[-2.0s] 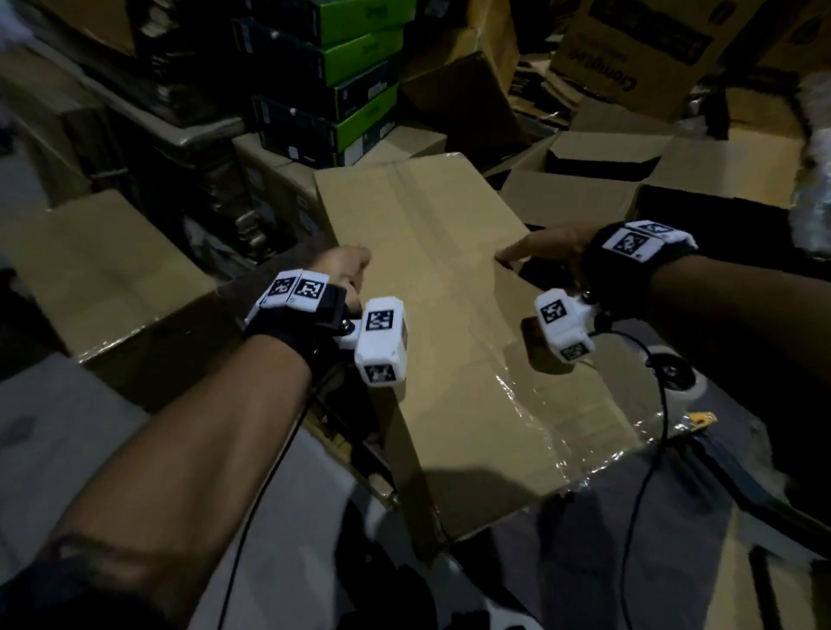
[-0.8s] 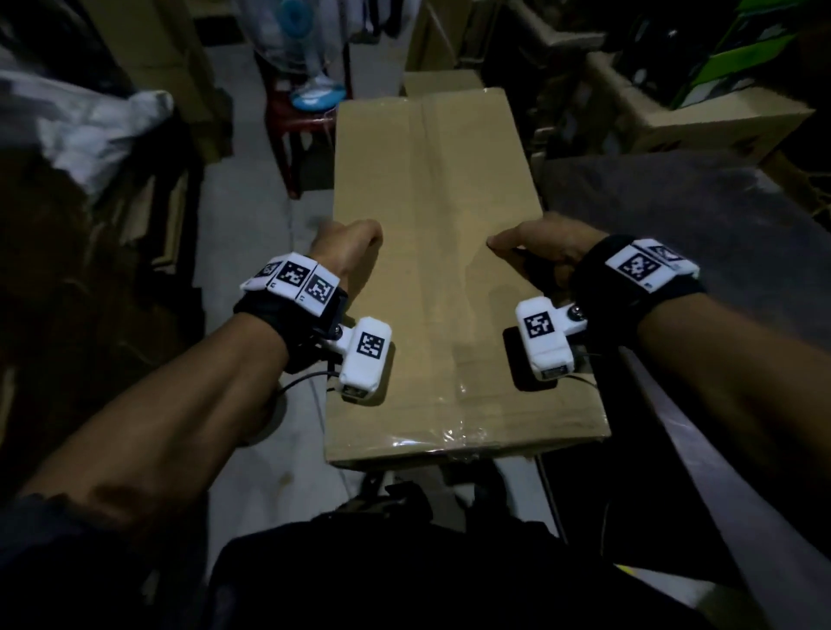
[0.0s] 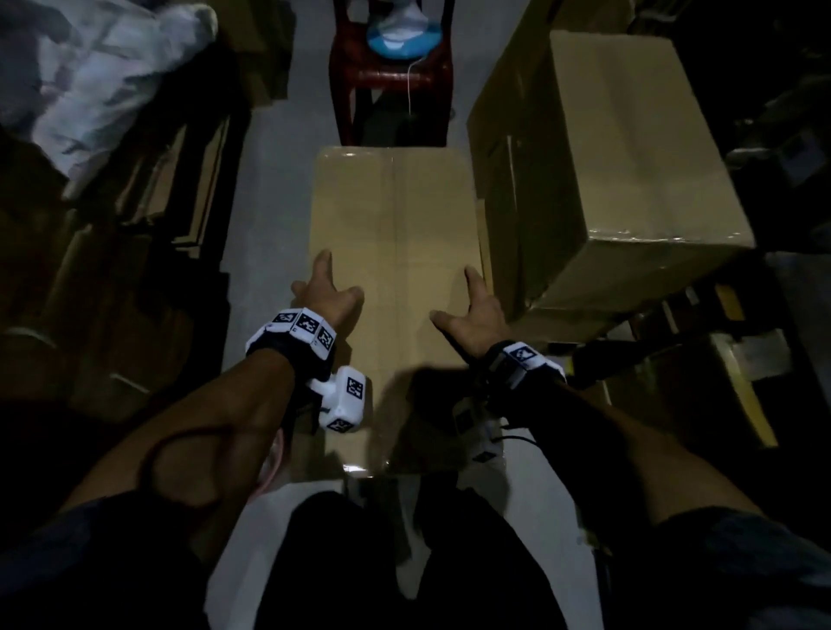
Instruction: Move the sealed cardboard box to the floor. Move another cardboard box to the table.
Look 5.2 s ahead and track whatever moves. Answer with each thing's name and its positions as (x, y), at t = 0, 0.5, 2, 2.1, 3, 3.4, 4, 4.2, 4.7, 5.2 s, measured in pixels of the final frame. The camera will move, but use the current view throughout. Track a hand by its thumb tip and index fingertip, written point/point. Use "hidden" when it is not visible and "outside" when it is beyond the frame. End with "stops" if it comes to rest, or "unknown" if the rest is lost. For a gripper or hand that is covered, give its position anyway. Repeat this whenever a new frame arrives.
long taped cardboard box: (396, 305) (419, 273) (435, 256) stops
left hand: (357, 290)/(321, 252) (397, 259)/(377, 235) (590, 294)/(583, 292) (641, 368)/(638, 356) outside unknown
right hand: (435, 312)/(474, 266) (440, 274)/(466, 249) (630, 364)/(636, 357) (676, 471)/(690, 459) outside unknown

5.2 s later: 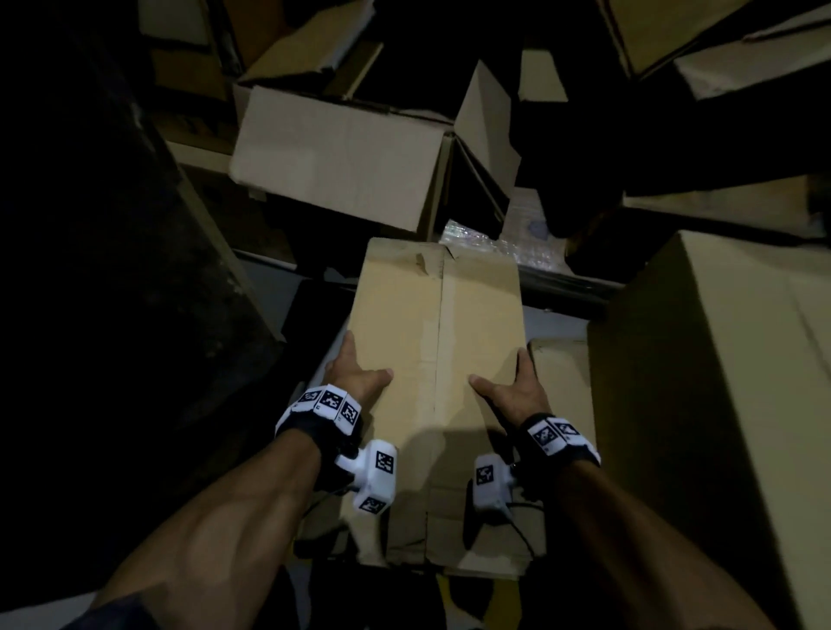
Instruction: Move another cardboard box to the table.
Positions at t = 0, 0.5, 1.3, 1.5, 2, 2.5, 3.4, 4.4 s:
cardboard box with torn flaps: (435, 396) (596, 431) hidden hidden hidden hidden hidden hidden
left hand: (390, 372)/(343, 336) (352, 261)/(218, 138) unknown
right hand: (468, 374)/(520, 349) outside unknown

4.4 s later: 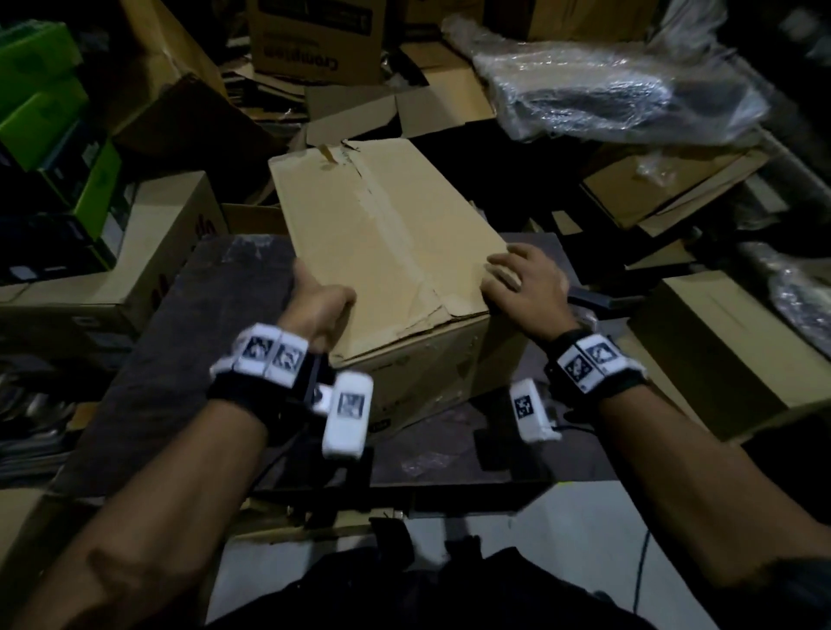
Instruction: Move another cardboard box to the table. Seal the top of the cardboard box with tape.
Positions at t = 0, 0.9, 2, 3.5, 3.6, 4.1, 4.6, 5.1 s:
cardboard box with torn flaps: (392, 279) (418, 262) (418, 262) (407, 312) (412, 311) (401, 312) (399, 308) (393, 310)
yellow and black tape dispenser: (591, 299) (537, 275) (590, 188) (388, 139) (383, 140) (373, 153) (376, 154) (360, 145)
left hand: (349, 285)/(309, 262) (349, 290)/(318, 287) (353, 298)/(325, 293) (321, 224)/(314, 200) (320, 222)/(316, 196) (308, 208)/(301, 208) (293, 201)/(279, 195) (279, 210)/(249, 224)
right hand: (485, 274)/(488, 262) (549, 299)/(563, 283) (557, 257)/(567, 256) (405, 208)/(407, 198) (404, 209)/(406, 198) (386, 213)/(410, 194) (382, 215)/(416, 196) (377, 206)/(390, 193)

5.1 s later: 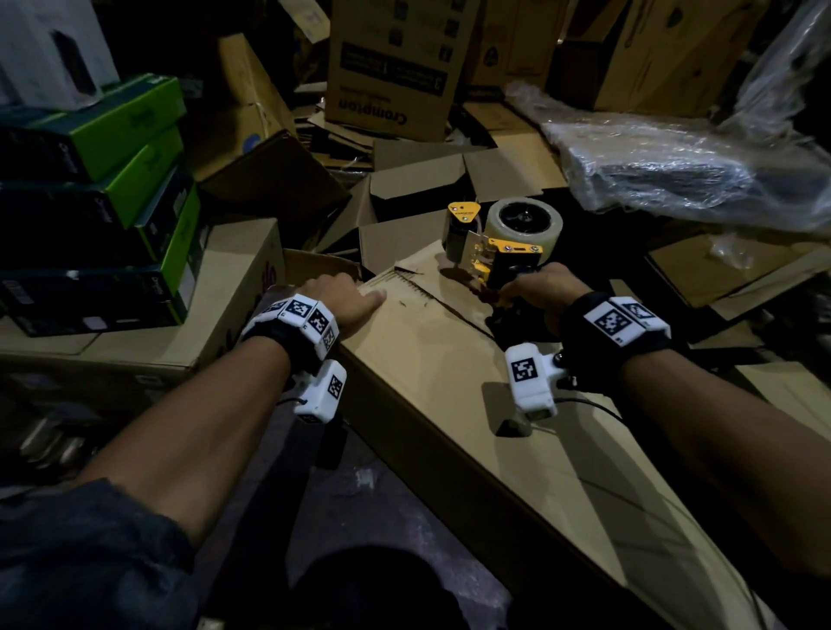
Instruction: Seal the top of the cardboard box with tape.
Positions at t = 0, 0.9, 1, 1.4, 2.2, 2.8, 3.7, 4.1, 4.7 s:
cardboard box with torn flaps: (500, 416) (527, 432) stops
yellow and black tape dispenser: (504, 244) (461, 201) (464, 194) (481, 187) (477, 186) (494, 188) (467, 209) (514, 212) (520, 235)
left hand: (384, 292)/(344, 298) (389, 222)/(412, 261) (396, 220)/(423, 255) (402, 247)/(440, 265) (401, 226)/(433, 263) (396, 241)/(421, 255) (407, 263)/(416, 262) (387, 247)/(393, 252) (400, 234)/(400, 245)
right hand: (498, 301)/(509, 285) (470, 272)/(492, 268) (478, 273)/(496, 262) (490, 277)/(498, 260) (496, 278)/(505, 258) (505, 278)/(513, 264) (518, 272)/(531, 268) (547, 292)/(555, 275) (551, 329)/(548, 328)

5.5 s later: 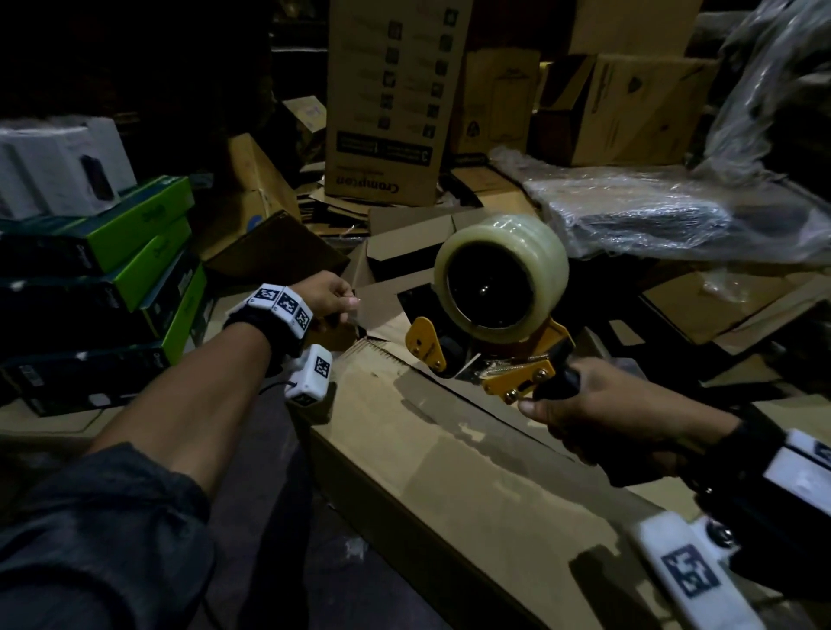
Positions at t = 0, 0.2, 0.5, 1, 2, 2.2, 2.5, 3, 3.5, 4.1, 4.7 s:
cardboard box with torn flaps: (500, 494) (500, 494) (500, 494) (500, 494) (500, 494) (500, 494) (500, 494) (500, 494) (500, 494) (524, 531) (550, 533)
yellow and black tape dispenser: (493, 316) (484, 316) (487, 309) (502, 322) (504, 323) (501, 325) (499, 322) (507, 327) (503, 360) (516, 366) (575, 380)
left hand: (356, 300)/(349, 312) (357, 304)/(349, 316) (351, 302)/(345, 314) (357, 312)/(353, 324) (350, 341)/(347, 326) (360, 334)/(356, 347) (378, 333)/(370, 351) (367, 341)/(345, 347) (459, 443)/(428, 422) (431, 437)/(389, 413) (450, 429)/(413, 407)
right hand: (517, 413)/(527, 411) (505, 406)/(513, 405) (513, 402)/(518, 401) (535, 414)/(541, 417) (528, 410)/(534, 413) (528, 412)/(533, 414) (525, 410)/(535, 415) (529, 408)/(537, 415) (540, 431)/(550, 429) (546, 440)/(559, 440) (591, 450)/(618, 469)

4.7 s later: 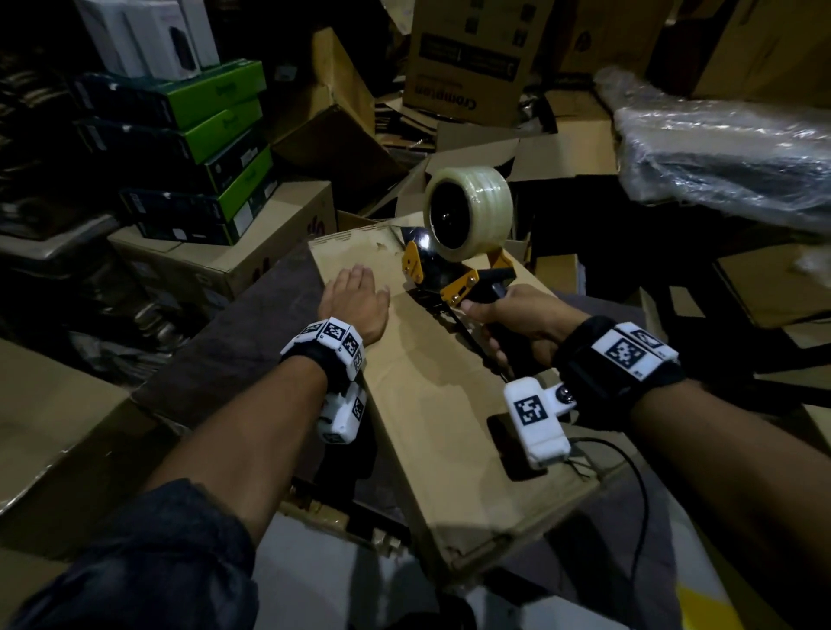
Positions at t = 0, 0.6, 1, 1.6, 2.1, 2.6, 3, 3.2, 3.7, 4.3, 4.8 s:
cardboard box with torn flaps: (448, 390) (459, 390) (452, 390) (453, 389) (460, 377) (451, 383) (460, 386) (462, 393) (454, 373) (434, 347) (440, 350)
yellow and black tape dispenser: (462, 244) (475, 244) (468, 247) (515, 289) (523, 300) (528, 300) (581, 351) (587, 362) (559, 326) (545, 316) (576, 337)
left hand: (383, 285)/(367, 267) (386, 246)/(389, 236) (397, 242)/(398, 236) (404, 248)/(400, 239) (439, 295)/(438, 267) (445, 333)/(460, 316) (454, 331)/(468, 304) (458, 332)/(471, 303) (460, 343)/(474, 327) (451, 326)/(466, 309) (485, 360)/(499, 338)
right hand: (465, 308)/(477, 323) (473, 311)/(481, 322) (469, 316)/(488, 331) (514, 369)/(519, 385) (523, 376)/(535, 392) (525, 375)/(545, 398) (583, 446)/(584, 456) (581, 458)/(582, 464) (549, 415)/(552, 426) (541, 398)/(543, 401) (558, 426)/(566, 428)

